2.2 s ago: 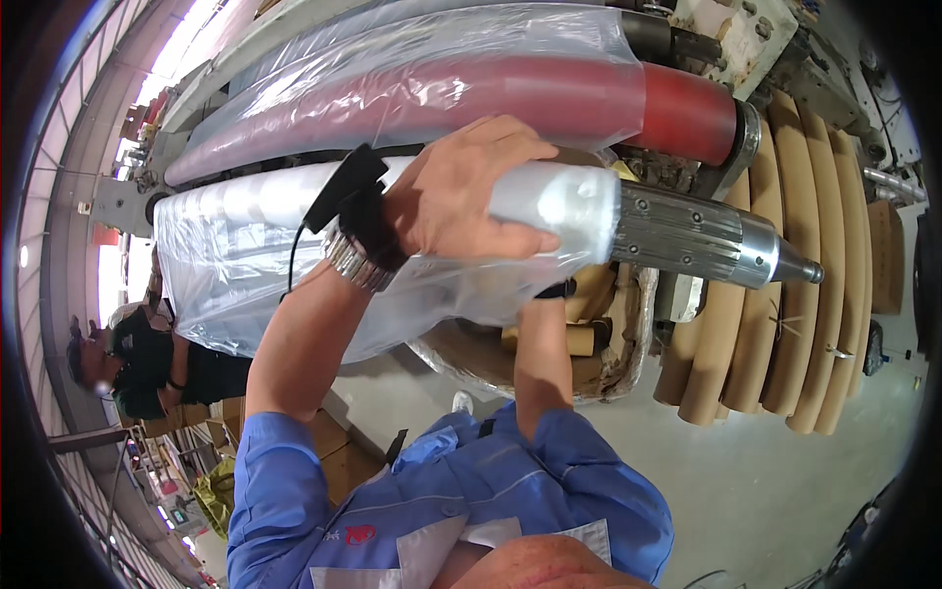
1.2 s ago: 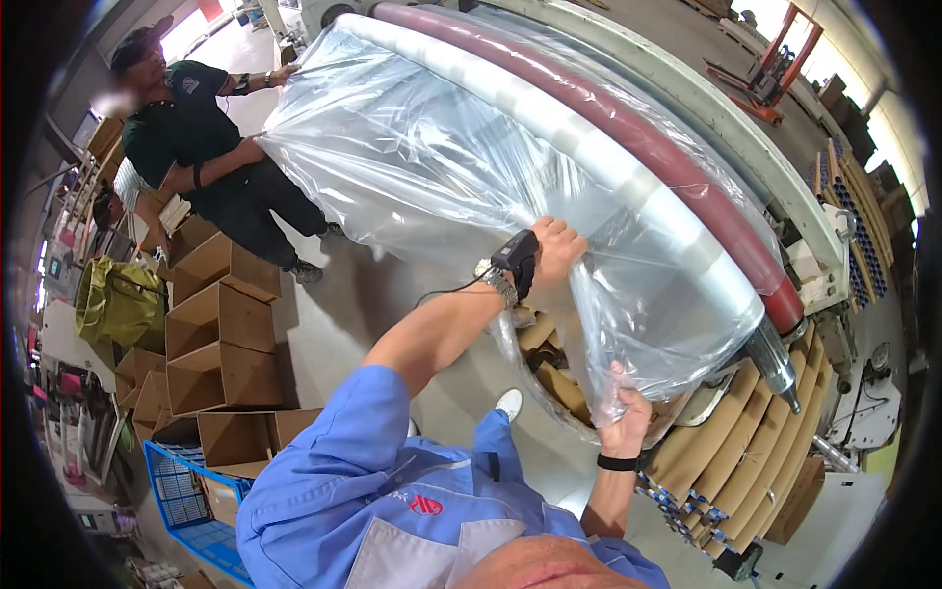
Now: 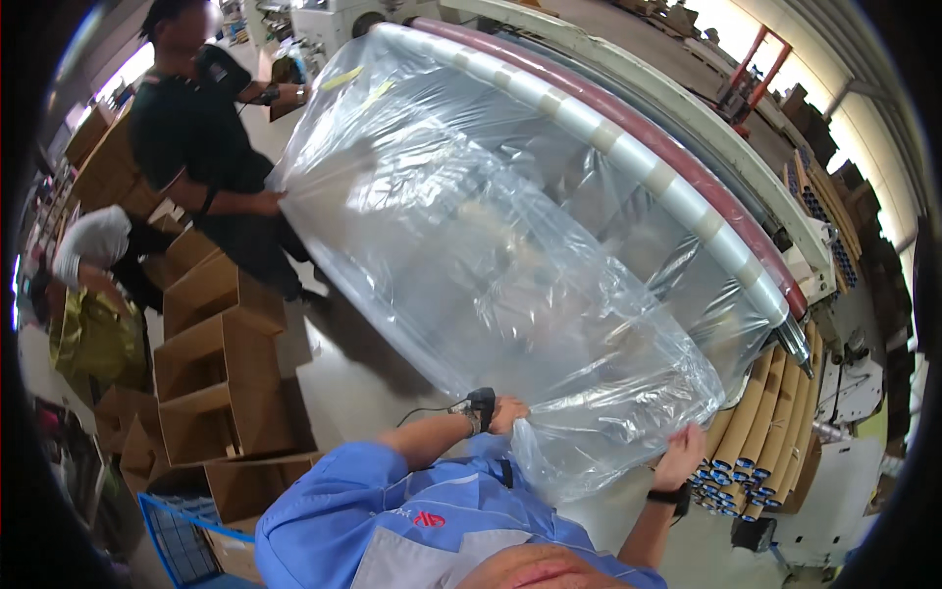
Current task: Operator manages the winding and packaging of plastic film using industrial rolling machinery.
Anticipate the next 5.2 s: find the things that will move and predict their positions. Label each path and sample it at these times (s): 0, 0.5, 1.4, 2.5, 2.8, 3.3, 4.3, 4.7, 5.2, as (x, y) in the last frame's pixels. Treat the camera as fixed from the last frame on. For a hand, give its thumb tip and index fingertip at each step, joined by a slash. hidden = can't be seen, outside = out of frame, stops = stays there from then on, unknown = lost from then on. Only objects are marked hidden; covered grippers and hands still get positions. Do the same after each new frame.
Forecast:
clear plastic film sheet: (493, 272) (495, 233) (515, 241) (515, 251) (510, 236) (512, 249) (476, 200) (450, 135) (427, 123)
left hand: (511, 424)/(520, 416) (484, 261)/(491, 228) (458, 221)/(478, 184) (505, 214)/(538, 205) (513, 210)/(520, 206) (485, 227)/(495, 223) (473, 271)/(482, 272) (405, 96)/(403, 95) (369, 54)/(368, 59)
right hand: (695, 428)/(688, 430) (657, 379)/(670, 384) (681, 446)/(685, 449) (678, 477)/(681, 485) (668, 468)/(671, 476) (644, 470)/(644, 477) (619, 54)/(624, 56) (613, 55)/(615, 60) (619, 61)/(623, 66)

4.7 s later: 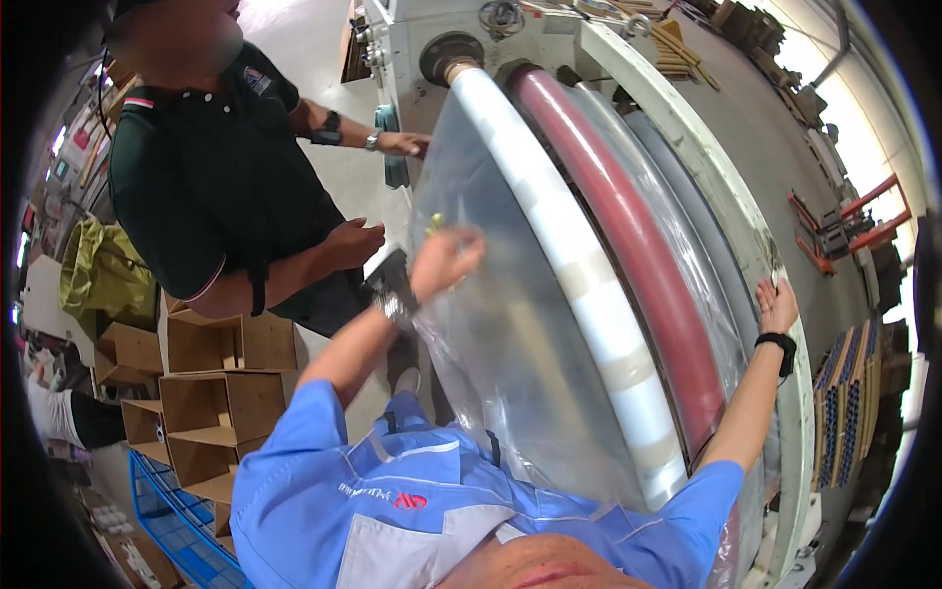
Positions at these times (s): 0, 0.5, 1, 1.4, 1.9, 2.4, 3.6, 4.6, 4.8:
clear plastic film sheet: (515, 361) (496, 309) (485, 266) (477, 291) (465, 275) (475, 287) (473, 264) (483, 304) (471, 345)
thin metal cutting blade: hidden hidden (699, 319) (603, 289) (514, 190) (498, 163) (474, 105) hidden hidden
left hand: (478, 252)/(478, 242) (458, 107)/(457, 107) (447, 105)/(449, 111) (438, 149)/(441, 157) (431, 142)/(438, 145) (452, 175)/(457, 183) (453, 107)/(455, 117) (346, 154)/(356, 158) (263, 196)/(271, 203)
right hand: (781, 279)/(778, 279) (782, 301)/(782, 301) (684, 354)/(684, 341) (592, 319)/(590, 309) (514, 211)/(509, 206) (501, 188)/(501, 187) (485, 119)/(491, 119) (555, 295)/(556, 291) (586, 364)/(587, 359)

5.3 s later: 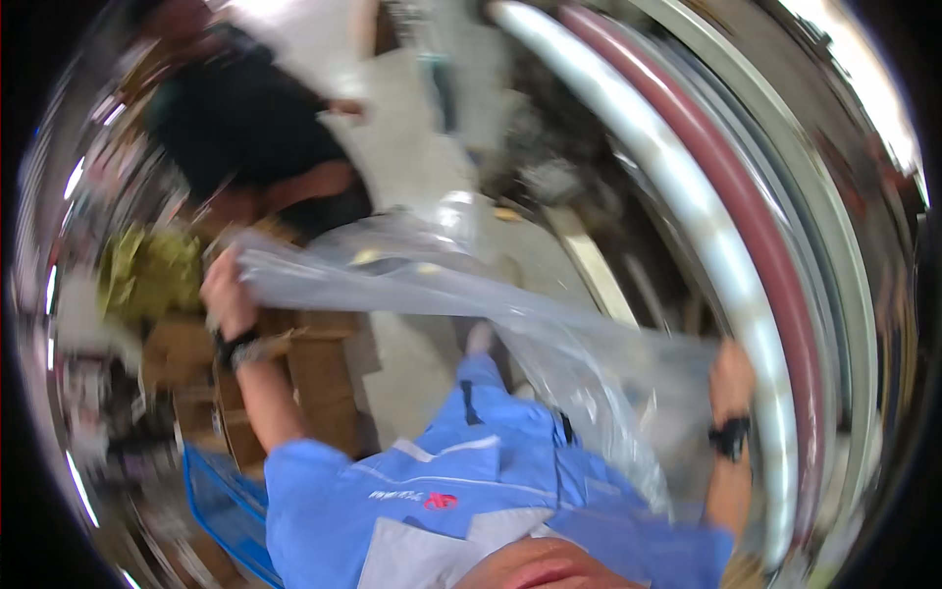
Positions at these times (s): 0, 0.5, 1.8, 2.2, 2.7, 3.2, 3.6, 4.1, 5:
roll of plastic film on cardboard core: (706, 221) (706, 221) (706, 221) (706, 221) (706, 221) (706, 221) (706, 221) (709, 298) (713, 359)
clear plastic film sheet: (537, 331) (594, 376) (592, 457) (461, 431) (378, 399) (360, 355) (369, 329) (470, 341) (470, 341)
thin metal cutting blade: hidden hidden (697, 539) (654, 524) (738, 452) (800, 156) hidden hidden hidden
left hand: (231, 255)/(236, 247) (521, 221)/(487, 166) (428, 396)/(436, 390) (255, 431)/(260, 424) (193, 313)/(195, 302) (225, 335)/(220, 332) (272, 309)/(255, 302) (704, 307)/(763, 264) (671, 259)/(703, 228)
right hand: (724, 363)/(721, 352) (735, 372)/(737, 353) (693, 552)/(689, 552) (650, 540)/(650, 539) (744, 462)/(740, 452) (806, 171)/(803, 169) (811, 215)/(807, 212) (738, 335)/(723, 309) (762, 535)/(775, 535)

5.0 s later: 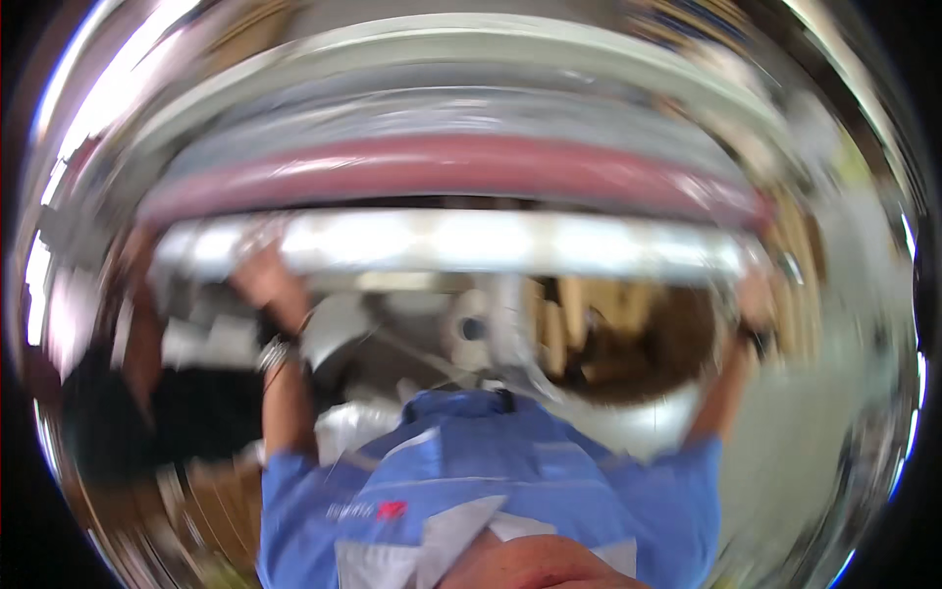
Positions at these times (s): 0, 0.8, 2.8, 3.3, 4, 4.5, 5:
roll of plastic film on cardboard core: (464, 241) (305, 225) (289, 230) (280, 227) (320, 222) (372, 216) (428, 224)
left hand: (302, 266)/(278, 229) (223, 262)/(206, 259) (211, 274)/(215, 261) (200, 259)/(206, 250) (197, 257)/(200, 253) (196, 250)/(201, 246) (188, 257)/(191, 243)
right hand: (720, 270)/(736, 251) (394, 265)/(355, 198) (318, 255)/(273, 218) (303, 249)/(266, 209) (463, 269)/(453, 254) (546, 248)/(545, 233) (531, 253)/(525, 239)

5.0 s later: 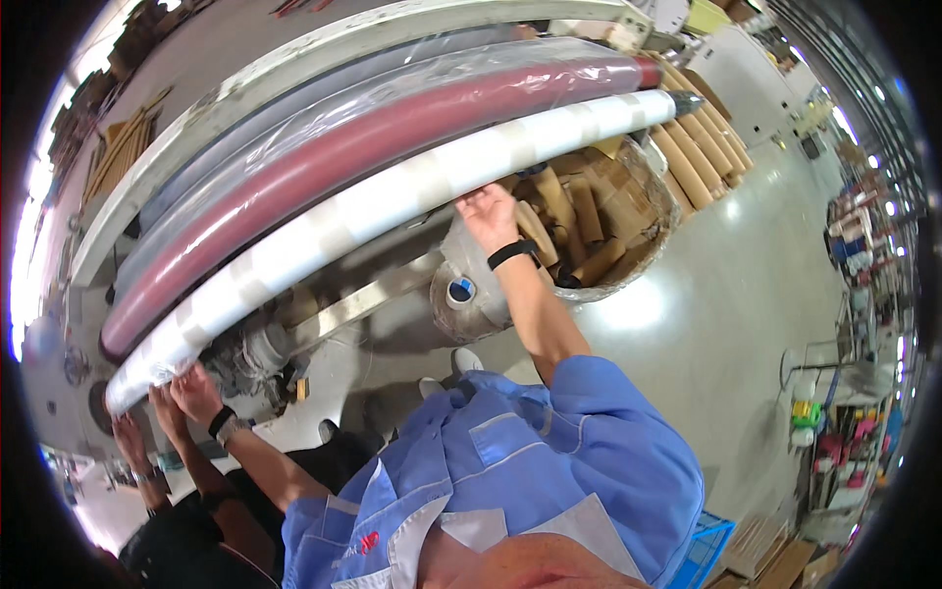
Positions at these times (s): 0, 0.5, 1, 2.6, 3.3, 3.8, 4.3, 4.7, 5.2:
roll of plastic film on cardboard core: (390, 199) (357, 216) (587, 123) (765, 123) (777, 172) (779, 203) (788, 213) (805, 226) (824, 265)
left hand: (171, 377)/(166, 362) (209, 358)/(211, 338) (611, 193)/(614, 185) (771, 110)/(770, 93) (802, 178)/(802, 166) (808, 220)/(805, 211) (829, 228)/(826, 227) (838, 248)/(837, 249) (858, 291)/(856, 299)
right hand: (484, 181)/(473, 173) (535, 170)/(524, 166) (596, 121)/(571, 113) (750, 128)/(739, 125) (764, 171)/(750, 175) (756, 193)/(750, 200) (759, 198)/(755, 205) (781, 225)/(770, 225) (799, 258)/(792, 263)

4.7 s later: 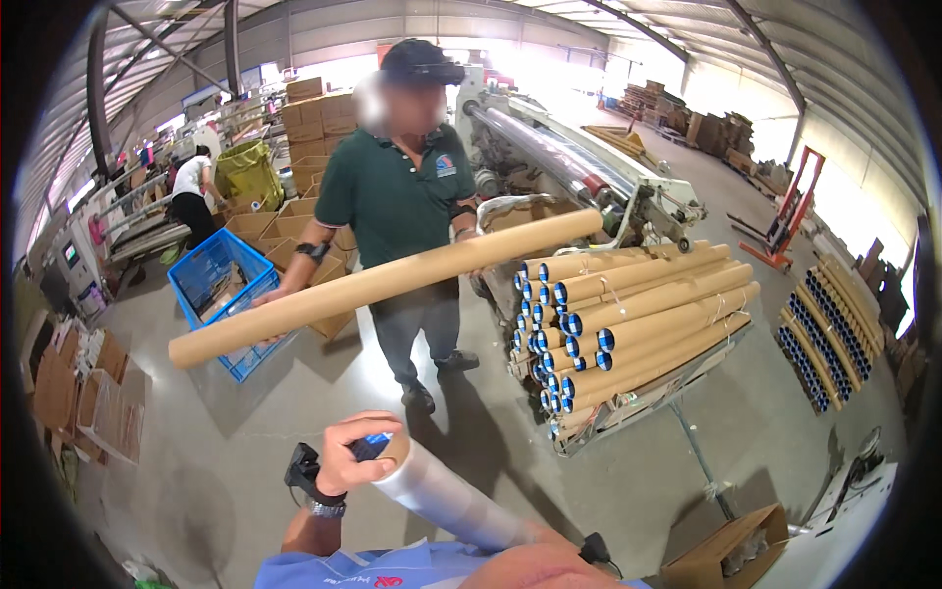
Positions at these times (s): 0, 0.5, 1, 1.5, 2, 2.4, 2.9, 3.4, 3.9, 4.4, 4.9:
roll of plastic film on cardboard core: (493, 524) (372, 545) (335, 488) (287, 345) (265, 228) (317, 197) (333, 239) (357, 256) (374, 178) (366, 152) (377, 126)
left hand: (392, 467)/(398, 430) (230, 485)/(232, 451) (234, 427)/(219, 374) (212, 272)/(225, 262) (210, 200)/(212, 203) (264, 183)/(254, 178) (245, 242)/(239, 255) (276, 263)/(275, 285) (331, 202)/(331, 212) (300, 122)/(286, 125) (350, 98)/(351, 101)
right hand: (512, 544)/(518, 516) (423, 575)/(424, 540) (402, 539)/(407, 503) (321, 409)/(330, 371) (283, 253)/(284, 229) (324, 224)/(326, 211) (326, 254)/(313, 245) (354, 249)/(350, 257) (379, 171)/(379, 177) (367, 163)/(361, 170) (396, 141)/(395, 149)

